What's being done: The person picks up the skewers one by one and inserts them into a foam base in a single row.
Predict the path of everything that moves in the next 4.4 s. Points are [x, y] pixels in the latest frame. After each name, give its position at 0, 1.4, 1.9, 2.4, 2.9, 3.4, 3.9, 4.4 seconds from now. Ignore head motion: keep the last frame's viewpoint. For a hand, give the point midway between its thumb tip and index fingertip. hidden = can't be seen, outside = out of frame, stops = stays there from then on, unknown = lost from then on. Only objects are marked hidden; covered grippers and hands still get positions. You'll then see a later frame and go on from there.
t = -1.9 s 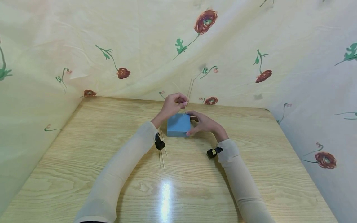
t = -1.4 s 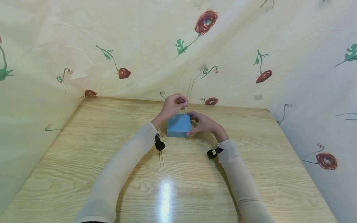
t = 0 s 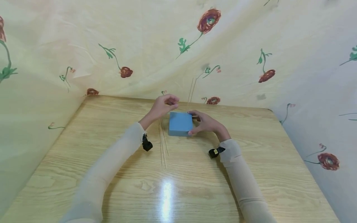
left hand: [185, 103] [165, 127] [165, 131] stops

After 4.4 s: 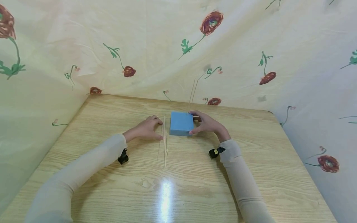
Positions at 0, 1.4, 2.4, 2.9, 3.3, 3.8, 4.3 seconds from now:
thin wooden skewer: [160, 139] [140, 132] [144, 127] [144, 126] [145, 125] [145, 124] [151, 118]
left hand: [169, 131] [154, 127] [152, 127] [152, 126] [153, 124] [153, 121] [158, 117]

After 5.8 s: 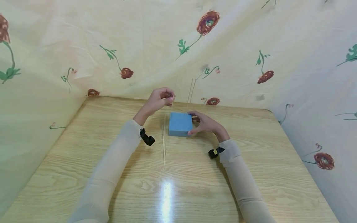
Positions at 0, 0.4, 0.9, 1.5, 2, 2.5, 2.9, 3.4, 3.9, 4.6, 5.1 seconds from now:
thin wooden skewer: [173, 99] [176, 95] [180, 94] [184, 93] [185, 94] stops
left hand: [180, 98] [183, 95] [186, 94] [190, 94] [191, 95] stops

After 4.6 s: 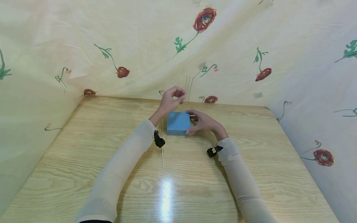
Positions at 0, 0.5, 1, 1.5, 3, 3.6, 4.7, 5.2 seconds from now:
left hand: [191, 95] [191, 96] [191, 96] [191, 96] [184, 98] [174, 108] [166, 132] [168, 133]

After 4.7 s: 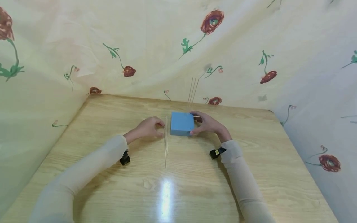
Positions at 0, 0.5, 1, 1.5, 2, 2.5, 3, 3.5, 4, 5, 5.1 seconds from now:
thin wooden skewer: [165, 142] [166, 142] [165, 142] [159, 137] [157, 136] [149, 133] [145, 130] [146, 130] [146, 130] [146, 127] [147, 127]
left hand: [170, 131] [173, 132] [173, 133] [169, 130] [167, 132] [160, 129] [156, 128] [155, 129] [155, 129] [155, 127] [155, 126]

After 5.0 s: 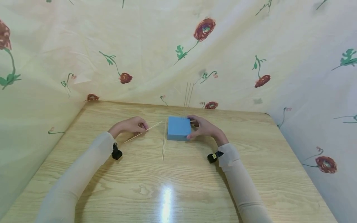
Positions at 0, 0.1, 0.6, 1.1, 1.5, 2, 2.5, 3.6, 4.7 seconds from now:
thin wooden skewer: [143, 132] [143, 131] [144, 128] [147, 124] [152, 120] [160, 111] [162, 107] [172, 103] [178, 100]
left hand: [152, 131] [152, 130] [152, 126] [155, 122] [160, 118] [167, 111] [169, 106] [178, 101] [184, 101]

